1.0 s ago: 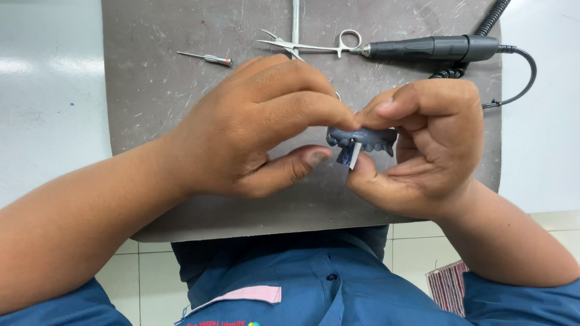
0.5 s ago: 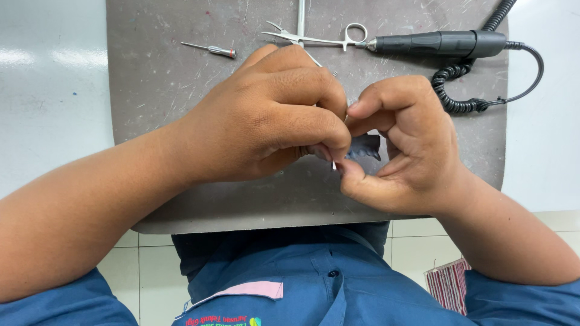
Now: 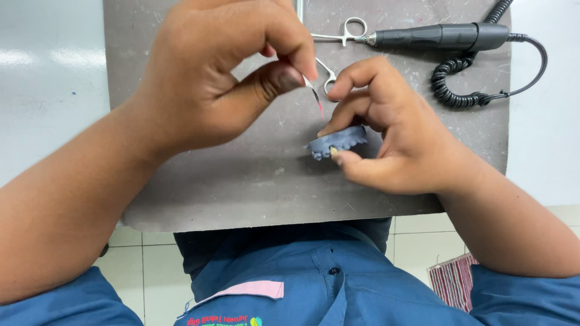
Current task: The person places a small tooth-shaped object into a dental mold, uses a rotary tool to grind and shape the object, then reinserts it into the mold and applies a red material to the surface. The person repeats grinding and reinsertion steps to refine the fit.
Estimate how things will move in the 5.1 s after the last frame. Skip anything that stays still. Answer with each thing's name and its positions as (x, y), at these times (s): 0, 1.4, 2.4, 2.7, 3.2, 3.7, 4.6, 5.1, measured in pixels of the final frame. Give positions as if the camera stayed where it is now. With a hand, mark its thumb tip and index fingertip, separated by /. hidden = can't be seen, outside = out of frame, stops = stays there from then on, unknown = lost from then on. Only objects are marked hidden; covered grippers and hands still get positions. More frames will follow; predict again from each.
blue-gray dental mold: (337, 141) (322, 97) stops
small ivory tooth: (334, 153) (378, 65) (341, 116) (326, 102) (295, 91) (313, 101) (322, 122) (323, 121)
black corded rotary tool: (435, 37) (435, 37) (435, 37) (425, 42) (436, 9) (400, 62) (387, 83) (387, 84)
blue-white packet of red articulating paper: (313, 92) hidden (271, 104) (271, 104) (271, 104) (271, 104) hidden hidden
left hand: (300, 80)/(294, 79) (315, 112)/(323, 77) (333, 125)/(337, 110) (321, 110)/(314, 99) (297, 90)/(285, 84) (310, 105)/(299, 89) (325, 133)/(313, 112) (325, 133)/(314, 110)
right hand: (340, 158)/(339, 95) (391, 65)/(378, 70) (352, 113)/(348, 91) (380, 71)/(393, 31) (408, 13)/(416, 0) (319, 133)/(380, 76) (309, 143)/(383, 93) (308, 147)/(375, 95)

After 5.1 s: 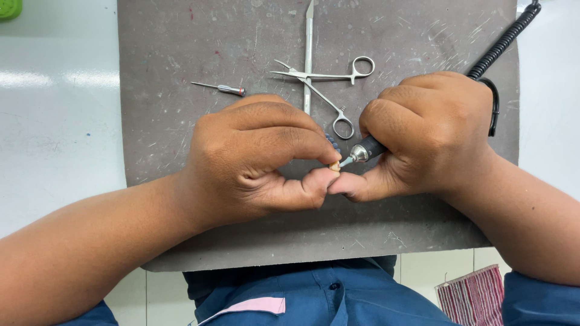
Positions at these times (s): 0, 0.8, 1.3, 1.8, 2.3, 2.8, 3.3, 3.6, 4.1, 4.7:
left hand: (337, 178)/(326, 156) (336, 179)/(325, 157) (334, 179)/(324, 158) (332, 175)/(323, 157) (334, 174)/(322, 158) (333, 173)/(320, 156) (333, 171)/(320, 156) (333, 172)/(320, 158) (329, 168)/(319, 155) (326, 165)/(318, 154)

